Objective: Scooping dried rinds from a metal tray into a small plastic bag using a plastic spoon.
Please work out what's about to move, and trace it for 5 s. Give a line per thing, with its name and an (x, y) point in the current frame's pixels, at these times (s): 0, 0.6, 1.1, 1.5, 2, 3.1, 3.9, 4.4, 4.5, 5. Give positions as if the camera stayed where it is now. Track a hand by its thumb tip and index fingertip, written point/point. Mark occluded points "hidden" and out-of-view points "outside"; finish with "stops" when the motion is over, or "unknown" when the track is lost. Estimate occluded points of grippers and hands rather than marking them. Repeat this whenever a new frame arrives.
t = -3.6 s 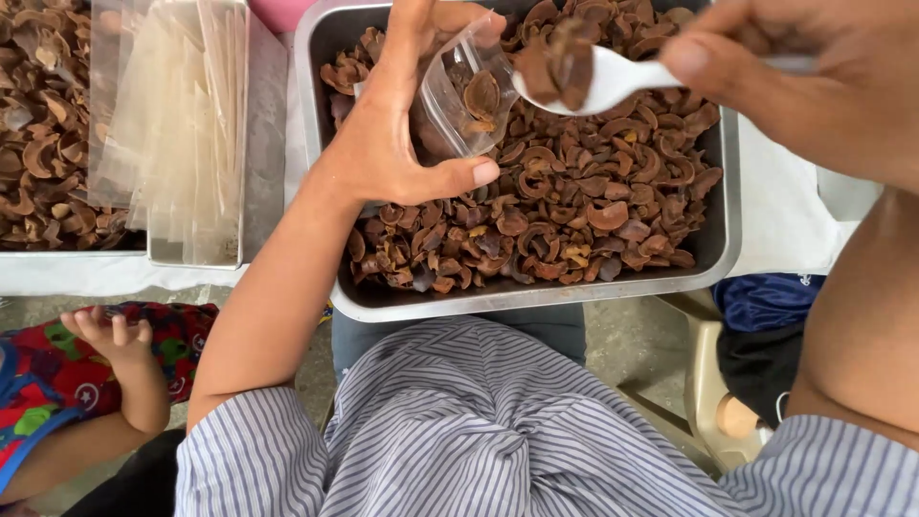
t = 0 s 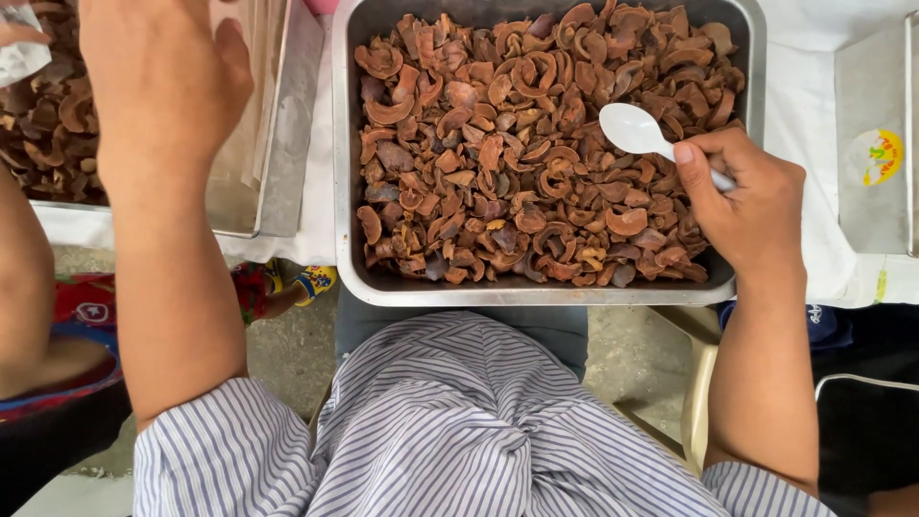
white plastic spoon: (663, 146) (661, 148) (662, 148) (659, 147) (756, 80) (690, 109) (695, 97) (719, 73) (714, 68) (737, 73)
small clear plastic bag: hidden hidden hidden hidden (590, 64) (620, 136) (607, 143) (618, 149) (620, 159) (608, 143)
left hand: (227, 16)/outside (259, 23)/(237, 29) (217, 61)/(248, 54) (212, 22)/(210, 50) (499, 71)/(489, 90) (634, 212)/(652, 13) (634, 207)/(645, 15) (647, 225)/(647, 40) (648, 231)/(669, 70) (645, 188)/(650, 30)
right hand: (681, 152)/(685, 159) (677, 152)/(681, 161) (679, 151)/(683, 163) (675, 151)/(680, 163) (745, 114)/(766, 114) (601, 237)/(709, 36) (607, 219)/(690, 73) (648, 143)/(701, 69) (644, 122)/(712, 76) (670, 126)/(759, 35)

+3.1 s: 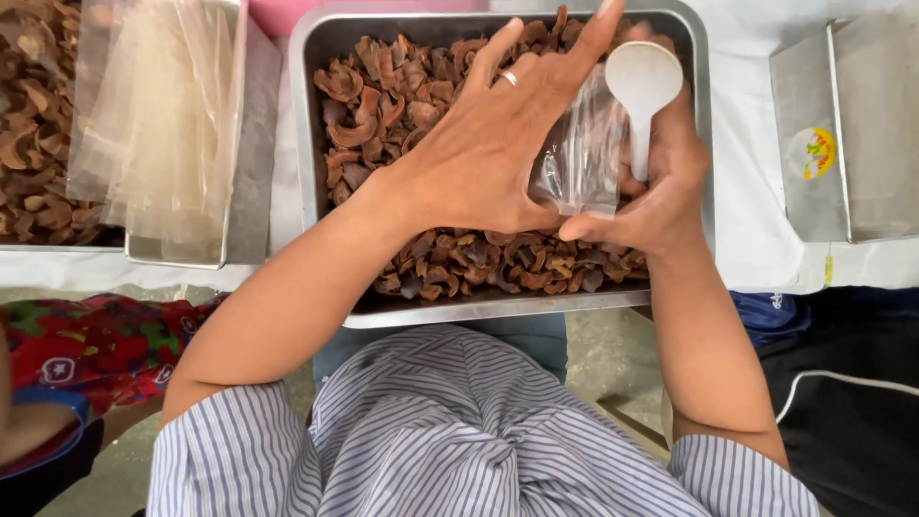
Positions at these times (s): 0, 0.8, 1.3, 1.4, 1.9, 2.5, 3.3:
white plastic spoon: (640, 115) (644, 104) (664, 79) (659, 76) (681, 79) (610, 75) (600, 158)
small clear plastic bag: (577, 144) (566, 151) (577, 156) (580, 165) (566, 152) (513, 91) (506, 91)
left hand: (598, 214)/(596, 29) (596, 210)/(589, 31) (611, 226)/(593, 54) (613, 231)/(617, 81) (605, 191)/(595, 45) (549, 130)/(514, 19) (545, 147)/(520, 24)
right hand: (568, 241)/(651, 47) (572, 224)/(638, 81) (605, 148)/(648, 77) (599, 128)/(658, 83) (624, 131)/(697, 43) (630, 85)/(625, 83) (614, 158)/(593, 162)

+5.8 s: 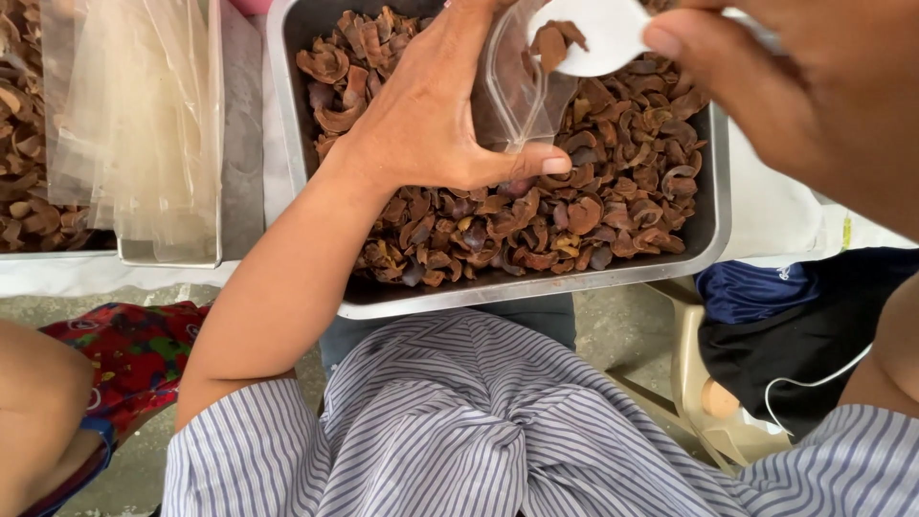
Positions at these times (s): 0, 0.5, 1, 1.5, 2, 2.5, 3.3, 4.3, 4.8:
white plastic spoon: hidden (660, 144) (564, 138) (731, 72) (709, 45) (617, 133) (656, 106) (589, 97) (637, 145)
small clear plastic bag: (523, 79) (515, 80) (508, 79) (524, 80) (526, 76) (517, 80) (518, 85) (532, 96) (512, 82)

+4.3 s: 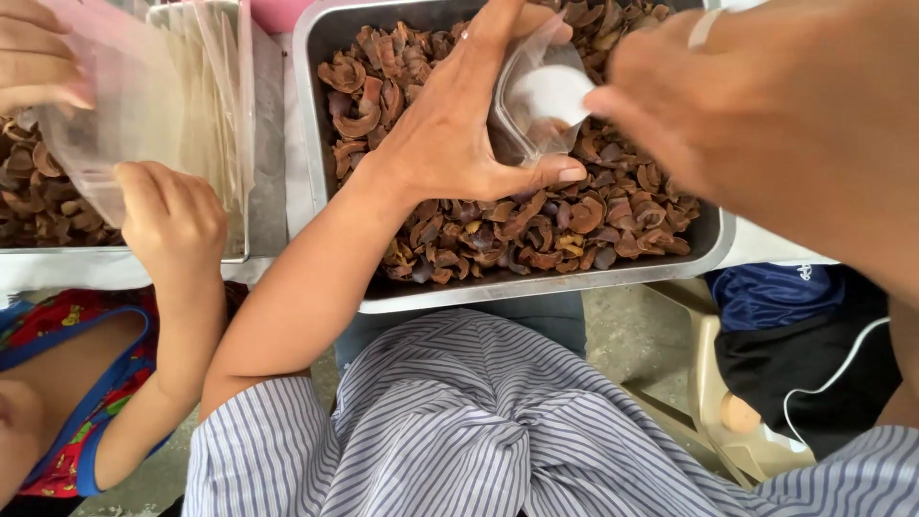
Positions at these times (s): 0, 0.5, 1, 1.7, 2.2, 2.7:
white plastic spoon: (592, 98) (645, 148) (583, 150) (664, 110) (738, 74) (619, 155)
small clear plastic bag: (536, 98) (517, 85) (509, 83) (525, 93) (502, 76) hidden
left hand: (577, 181)/outside (560, 156)/outside (558, 156)/(511, 3) (570, 179)/outside (563, 159)/outside unknown
right hand: (599, 107)/(686, 43) (645, 146)/(668, 142) (590, 144)/(600, 157) unknown

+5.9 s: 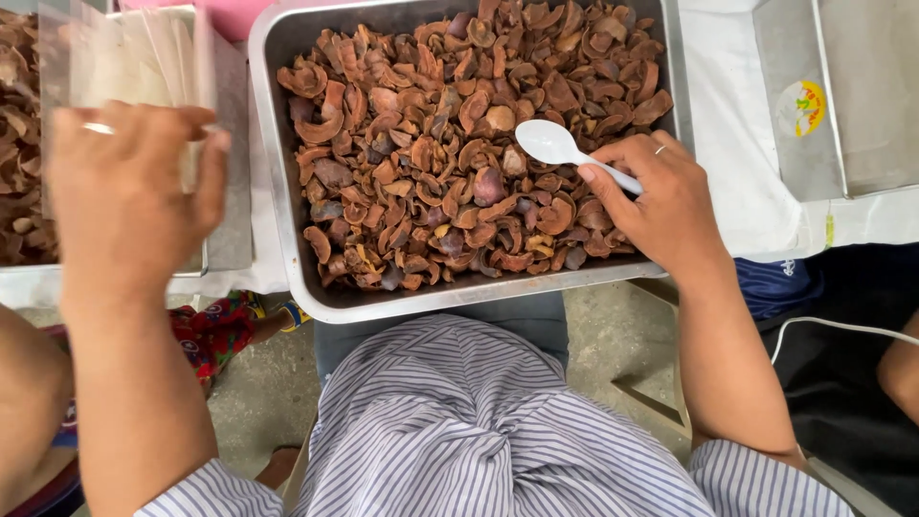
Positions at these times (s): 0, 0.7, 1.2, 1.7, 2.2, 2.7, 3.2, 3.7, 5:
small clear plastic bag: hidden (122, 66) (55, 67) (481, 139) (493, 154) (493, 154) (489, 126) (479, 88) (534, 115)
left hand: (199, 125)/(188, 116) (166, 130)/(138, 94) outside/(73, 146) (424, 149)/(425, 153) (515, 327)/(511, 274) (455, 236)/(461, 253) (424, 183)/(428, 190) (345, 104)/(372, 109) (513, 93)/(514, 35)
right hand: (584, 169)/(597, 161) (583, 170)/(596, 160) (586, 167)/(598, 158) (589, 164)/(593, 155) (589, 156)/(597, 145) (587, 167)/(594, 151) (594, 166)/(601, 140) (619, 140)/(567, 83) (621, 111)/(569, 146)

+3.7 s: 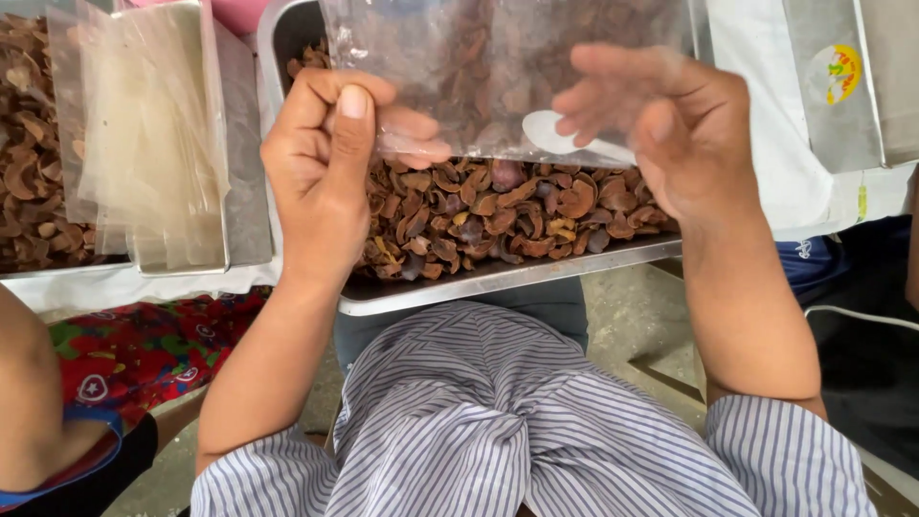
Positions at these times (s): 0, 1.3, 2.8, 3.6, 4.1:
white plastic spoon: (592, 145) (592, 145) (592, 145) (736, 50) (627, 80)
small clear plastic bag: (495, 75) (552, 100) (525, 106) (487, 76) (488, 80)
left hand: (359, 98)/(385, 102) (530, 78)/(532, 16) (541, 165)/(517, 6) (494, 137)/(466, 4) (495, 140)/(472, 27)
right hand: (645, 123)/(587, 64) (645, 92)/(588, 130) (656, 89)/(664, 49) (781, 63)/(772, 41) (649, 87)/(640, 75)

